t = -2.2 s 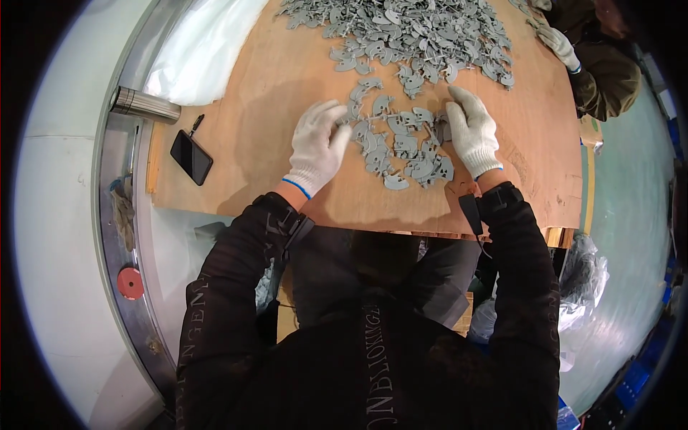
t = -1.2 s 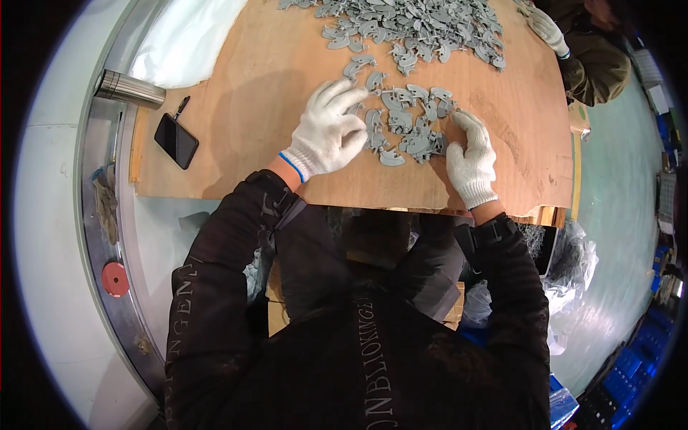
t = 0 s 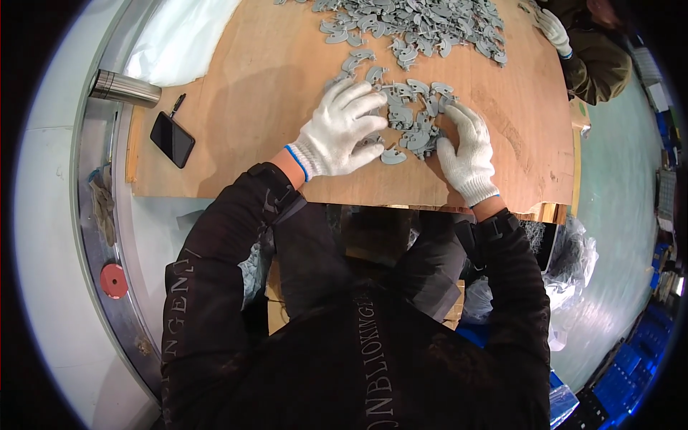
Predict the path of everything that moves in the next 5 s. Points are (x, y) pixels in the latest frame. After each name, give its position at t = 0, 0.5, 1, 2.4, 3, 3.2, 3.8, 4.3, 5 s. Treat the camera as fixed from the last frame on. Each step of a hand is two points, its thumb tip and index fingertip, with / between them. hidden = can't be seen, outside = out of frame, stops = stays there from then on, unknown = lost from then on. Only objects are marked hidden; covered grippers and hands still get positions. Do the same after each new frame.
small batch of grey plastic parts: (409, 118) (411, 120) (417, 125) (399, 129) (398, 201) (394, 222) (393, 215) hidden hidden
left hand: (379, 151)/(387, 125) (384, 122)/(386, 102) (389, 132)/(393, 112) (388, 85)/(385, 63) (407, 145)/(402, 125) (403, 162)/(399, 143) (389, 201)/(394, 187) (335, 92)/(330, 80) (387, 15)/outside
right hand: (448, 137)/(448, 108) (444, 137)/(447, 106) (464, 139)/(459, 109) (423, 95)/(434, 70) (407, 145)/(408, 120) (402, 162)/(406, 135) (410, 219)/(409, 198) (454, 141)/(463, 122) (414, 34)/(438, 15)

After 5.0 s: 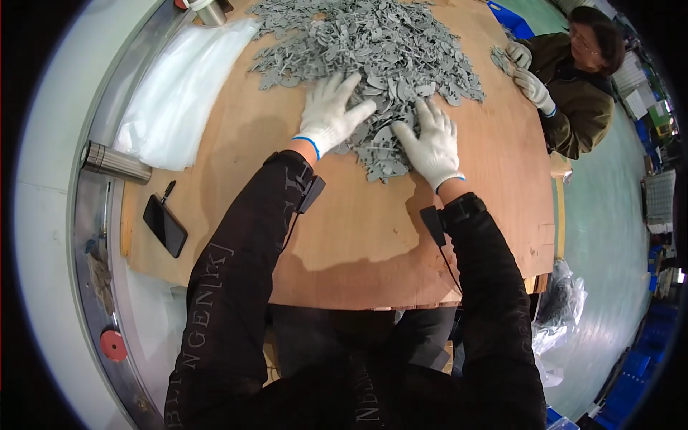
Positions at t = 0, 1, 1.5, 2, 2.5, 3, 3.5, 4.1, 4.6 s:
large batch of grey plastic parts: (385, 134) (380, 205) (381, 205) (392, 211) (390, 214) (380, 209) (376, 208) (376, 216) (376, 216)
small bunch of grey plastic sprues: hidden hidden hidden hidden hidden hidden (402, 217) (358, 261) (375, 256)
left hand: (370, 106)/(354, 75) (344, 234)/(362, 227) (359, 213)/(363, 196) (360, 225)/(359, 208) (359, 220)/(357, 209) (345, 195)/(345, 182) (323, 190)/(330, 186) (348, 232)/(356, 222) (358, 239)/(366, 229)
right hand: (396, 126)/(421, 99) (428, 218)/(422, 200) (414, 198)/(410, 180) (469, 219)/(463, 206) (455, 214)/(447, 194) (395, 239)/(402, 222) (404, 227)/(410, 221) (360, 271)/(362, 258) (364, 268)/(372, 241)

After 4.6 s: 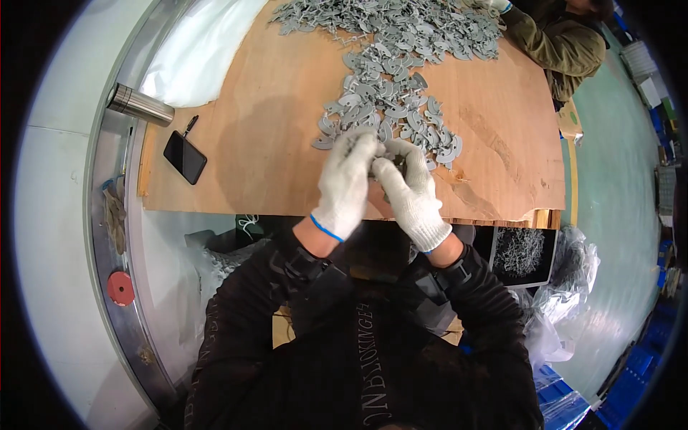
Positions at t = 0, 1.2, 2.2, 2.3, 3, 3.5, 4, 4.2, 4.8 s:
small bunch of grey plastic sprues: (387, 159) (556, 245) hidden hidden hidden hidden hidden hidden hidden
handful of grey plastic sprues: hidden hidden hidden hidden (328, 87) (379, 57) (364, 62) (352, 48) (347, 37)
left hand: (371, 139)/(378, 134) (389, 136)/(399, 131) (329, 98)/(329, 83) (330, 98)/(330, 82) (317, 97)/(320, 79) (370, 57)/(371, 53) (359, 65)/(362, 61) (349, 54)/(352, 49) (343, 35)/(345, 29)
right hand: (376, 167)/(384, 149) (556, 250)/(555, 245) (423, 96)/(411, 83) (420, 96)/(410, 83) (439, 93)/(439, 82) (445, 99)/(437, 93) (453, 94)/(447, 83) (427, 74)/(425, 67) (374, 52)/(386, 48)

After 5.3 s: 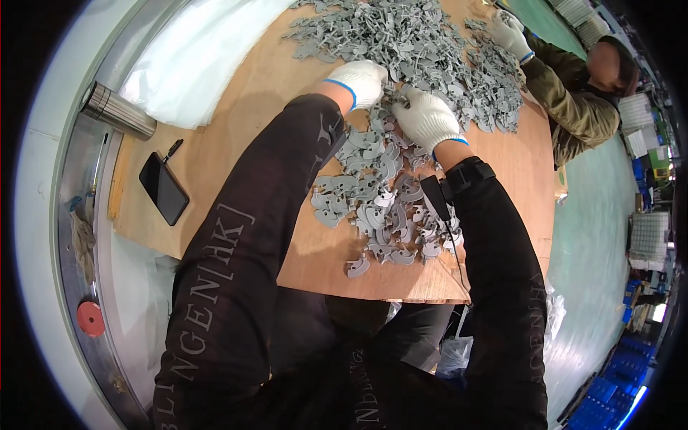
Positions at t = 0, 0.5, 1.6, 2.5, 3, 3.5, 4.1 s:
large batch of grey plastic parts: (383, 193) (383, 193) (383, 193) (383, 193) (383, 193) (383, 193) (399, 215)
handful of grey plastic sprues: (387, 88) (387, 105) (456, 196) (514, 321) hidden hidden hidden
left hand: (380, 90)/(380, 81) (377, 105)/(387, 97) (450, 195)/(463, 189) (533, 306)/(528, 318) (534, 325)/(532, 318) (403, 249)/(416, 239) (349, 250)/(356, 224)
right hand: (399, 106)/(405, 98) (452, 132)/(449, 139) (499, 237)/(491, 229) (526, 331)/(517, 313) (516, 333)/(514, 341) (518, 306)/(522, 299) (432, 234)/(446, 213)

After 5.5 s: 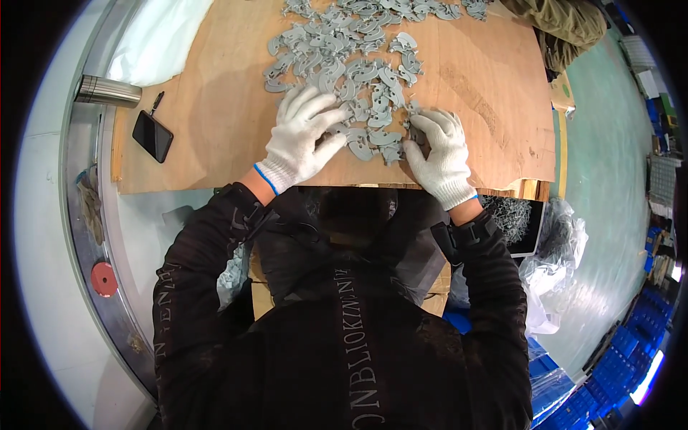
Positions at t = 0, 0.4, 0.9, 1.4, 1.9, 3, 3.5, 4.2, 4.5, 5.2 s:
large batch of grey plastic parts: (353, 86) (354, 86) (353, 87) (351, 83) (353, 87) (355, 95) (351, 93) (356, 100) (358, 96) (356, 102)
left hand: (339, 136)/(341, 114) (319, 117)/(320, 100) (321, 118)/(322, 100) (357, 148)/(364, 121) (298, 115)/(300, 96) (329, 101)/(328, 82) (293, 89)/(298, 76) (290, 96)/(292, 79) (320, 117)/(317, 92) (336, 139)/(323, 102)
right hand: (422, 137)/(416, 115) (448, 135)/(447, 113) (441, 133)/(435, 112) (426, 130)/(422, 111) (392, 128)/(403, 100) (408, 96)/(411, 77) (420, 94)/(417, 83) (432, 93)/(428, 84) (441, 129)/(440, 100) (403, 142)/(409, 107)

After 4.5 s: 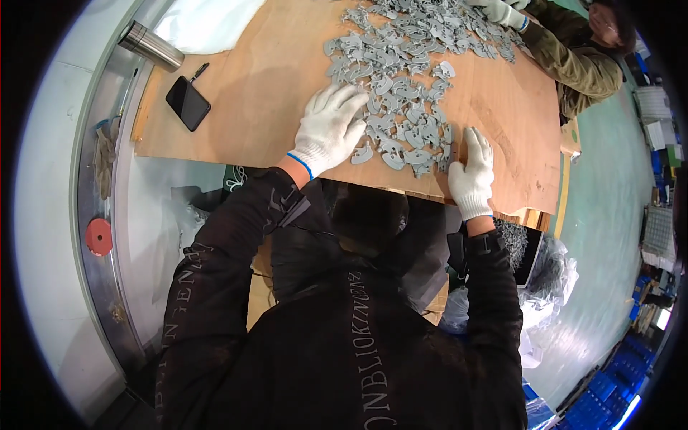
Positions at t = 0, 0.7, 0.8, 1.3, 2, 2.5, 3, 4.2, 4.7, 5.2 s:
large batch of grey plastic parts: (400, 111) (399, 115) (402, 116) (394, 87) (394, 87) (395, 82) (404, 87) (403, 103) (402, 101) (391, 103)
left hand: (362, 122)/(365, 99) (374, 145)/(369, 109) (376, 145)/(373, 110) (380, 170)/(392, 135) (359, 213)/(387, 199) (362, 99)/(357, 74) (383, 86)/(381, 59) (372, 93)/(374, 75) (381, 104)/(384, 76) (356, 76)/(363, 64)
right hand: (464, 154)/(468, 128) (431, 160)/(441, 129) (440, 150)/(453, 123) (410, 170)/(412, 141) (402, 230)/(399, 208) (430, 129)/(447, 108) (440, 96)/(451, 86) (449, 113)/(453, 99) (414, 142)/(419, 111) (408, 148)/(408, 132)

